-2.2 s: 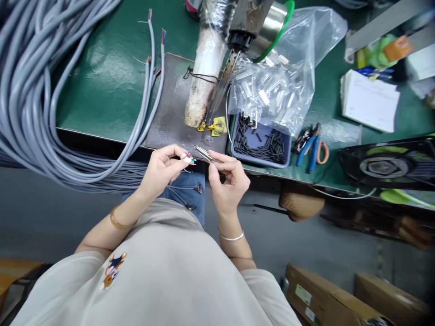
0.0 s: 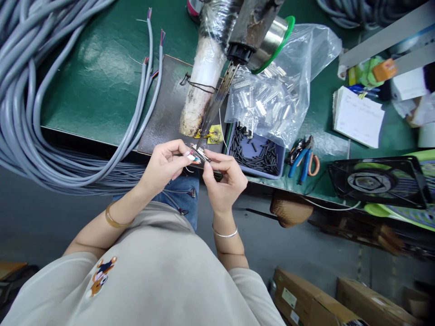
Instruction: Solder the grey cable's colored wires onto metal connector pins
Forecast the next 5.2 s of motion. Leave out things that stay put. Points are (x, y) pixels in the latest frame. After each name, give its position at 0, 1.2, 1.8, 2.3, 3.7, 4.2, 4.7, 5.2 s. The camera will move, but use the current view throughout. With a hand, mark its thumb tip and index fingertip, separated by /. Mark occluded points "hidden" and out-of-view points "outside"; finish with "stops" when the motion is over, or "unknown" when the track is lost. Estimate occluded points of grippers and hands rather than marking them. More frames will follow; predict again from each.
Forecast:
left hand: (195, 160)/(186, 162) (195, 161)/(185, 163) (196, 158)/(187, 160) (194, 160)/(186, 162) (193, 169)/(185, 167) (192, 159)/(183, 160) stops

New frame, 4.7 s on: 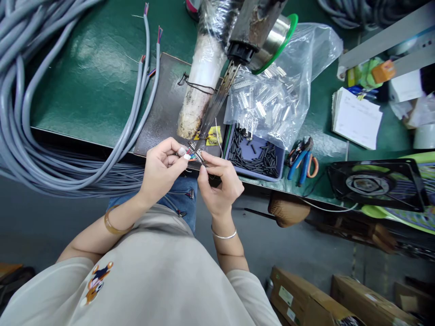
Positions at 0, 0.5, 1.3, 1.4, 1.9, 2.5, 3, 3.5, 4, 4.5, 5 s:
grey cable with colored wires: (184, 158) (184, 157) (183, 158) (183, 158) (183, 156) (184, 158) (184, 162) (180, 166) (183, 169) (180, 164) (178, 162)
left hand: (191, 158)/(183, 157) (191, 159)/(183, 159) (193, 160)/(182, 160) (193, 161)/(182, 160) (191, 158)/(184, 157) (192, 160)/(184, 159) (190, 163)/(184, 154) (185, 168)/(189, 156) (192, 172)/(187, 166) (190, 166)/(183, 164) (190, 162)/(183, 162)

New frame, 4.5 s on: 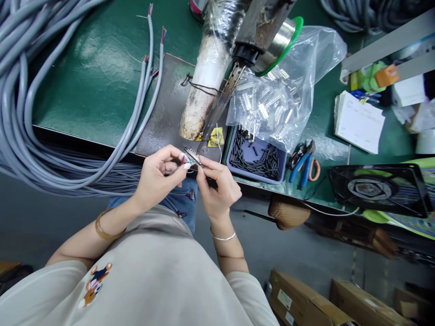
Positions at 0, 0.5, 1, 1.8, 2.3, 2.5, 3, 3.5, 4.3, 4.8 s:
thin silver solder wire: (218, 139) (218, 140) (218, 140) (220, 143) (218, 142) (220, 142) (219, 142) (250, 156) (221, 129) (220, 130)
left hand: (192, 167)/(185, 165) (191, 163)/(185, 163) (190, 160)/(187, 163) (191, 159)/(189, 161) (188, 159)/(187, 161) (189, 159)/(188, 159) (190, 165)/(190, 164) (190, 174)/(188, 166) (192, 168)/(187, 168) (192, 160)/(187, 160)
right hand: (199, 170)/(200, 175) (201, 164)/(201, 170) (199, 165)/(201, 171) (200, 165)/(201, 168) (199, 163)/(199, 166) (199, 162)/(199, 164) (201, 166)/(201, 170) (198, 179)/(206, 176) (201, 171)/(201, 176) (201, 164)/(202, 170)

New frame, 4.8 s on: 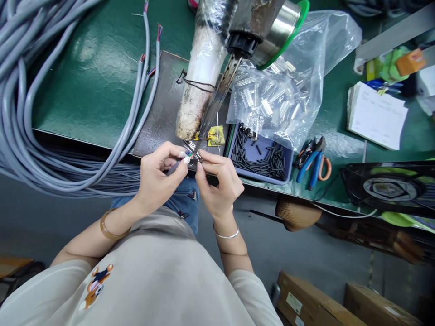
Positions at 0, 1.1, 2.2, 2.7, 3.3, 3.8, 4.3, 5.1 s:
metal multi-pin connector: (194, 151) (191, 150) (194, 172) (192, 180) (192, 187) (191, 180) (189, 177) (184, 178)
grey cable with colored wires: (179, 162) (178, 160) (179, 178) (171, 187) (172, 189) (175, 189) (176, 183) (170, 185)
thin silver solder wire: (217, 129) (215, 135) (231, 150) (222, 164) (222, 163) (220, 160) (242, 177) (218, 164)
left hand: (189, 161)/(184, 161) (187, 159)/(183, 161) (187, 180)/(182, 169) (182, 188)/(184, 187) (178, 189)/(185, 192) (185, 194)/(183, 187) (184, 186)/(181, 182) (178, 191)/(170, 185)
right hand: (199, 165)/(199, 171) (197, 162)/(195, 165) (213, 189)/(213, 187) (193, 187)/(194, 194) (204, 190)/(202, 194) (201, 190)/(202, 198) (253, 213)/(277, 211) (192, 192)/(189, 195)

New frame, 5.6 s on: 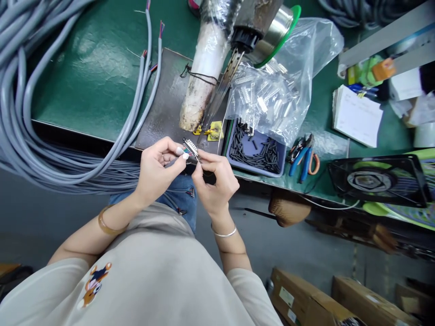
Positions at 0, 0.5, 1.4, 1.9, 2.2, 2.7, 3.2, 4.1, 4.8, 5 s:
metal multi-pin connector: (192, 150) (197, 142) (195, 142) (193, 144) (198, 149) (196, 169) (191, 191) (198, 165) (207, 172) (205, 177)
grey cable with colored wires: (178, 158) (179, 153) (177, 153) (177, 155) (180, 162) (175, 173) (171, 190) (180, 172) (183, 178) (181, 186)
thin silver solder wire: (220, 132) (222, 118) (219, 119) (218, 121) (215, 130) (223, 159) (225, 155) (229, 148) (224, 154) (228, 145)
small black heat-shrink sleeve: hidden hidden hidden hidden hidden hidden hidden (201, 173) (187, 178) (189, 178)
left hand: (189, 159)/(181, 158) (194, 150)/(187, 151) (193, 150)/(187, 151) (191, 154)/(187, 154) (191, 167)/(195, 163) (176, 179)/(177, 170) (173, 197)/(172, 189) (185, 177)/(177, 174) (188, 182)/(185, 176) (188, 190)/(193, 184)
right hand: (198, 164)/(198, 172) (201, 156)/(202, 161) (199, 154)/(199, 159) (196, 157)/(197, 162) (209, 158)/(209, 160) (184, 186)/(188, 182) (255, 142)/(257, 149) (204, 174)/(200, 175) (189, 176)/(195, 188) (203, 175)/(205, 170)

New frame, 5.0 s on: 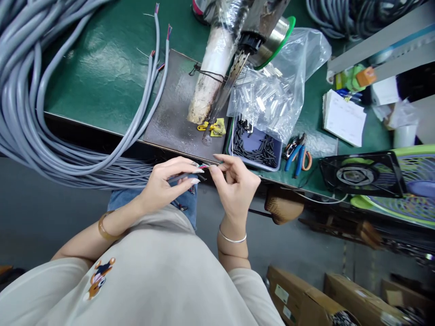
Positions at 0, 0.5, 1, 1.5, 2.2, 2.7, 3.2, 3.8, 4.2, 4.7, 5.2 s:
metal multi-pin connector: (211, 168) (199, 157) (200, 152) (200, 144) (206, 135) (204, 135) (201, 137) (202, 135) (203, 151) hidden hidden
grey cable with colored wires: (188, 177) (180, 168) (181, 165) (182, 156) (184, 145) (184, 145) (183, 146) (183, 146) (184, 161) hidden hidden
thin silver solder wire: (233, 138) (227, 140) (228, 138) (223, 125) (227, 113) (225, 116) (224, 116) (224, 114) (225, 131) (242, 151) (267, 165)
grey cable with colored wires: (145, 99) (145, 99) (145, 99) (145, 99) (145, 99) (145, 99) (145, 99) (145, 99) (145, 99) (145, 99) (52, 70)
left hand: (195, 180)/(200, 175) (197, 170)/(192, 169) (196, 165)/(192, 165) (196, 154)/(191, 155) (196, 144)/(194, 143) (196, 145)/(194, 144) (198, 145)/(192, 146) (198, 145)/(193, 145) (198, 160)/(195, 162) (155, 147)/(156, 143) (84, 129)/(81, 123)
right hand: (210, 166)/(211, 162) (206, 168)/(201, 162) (210, 170)/(203, 165) (212, 159)/(212, 157) (208, 147)/(209, 149) (206, 145)/(208, 148) (203, 149)/(207, 155) (203, 145)/(205, 148) (219, 153)/(221, 154) (248, 185)/(255, 174) (279, 223)/(254, 201)

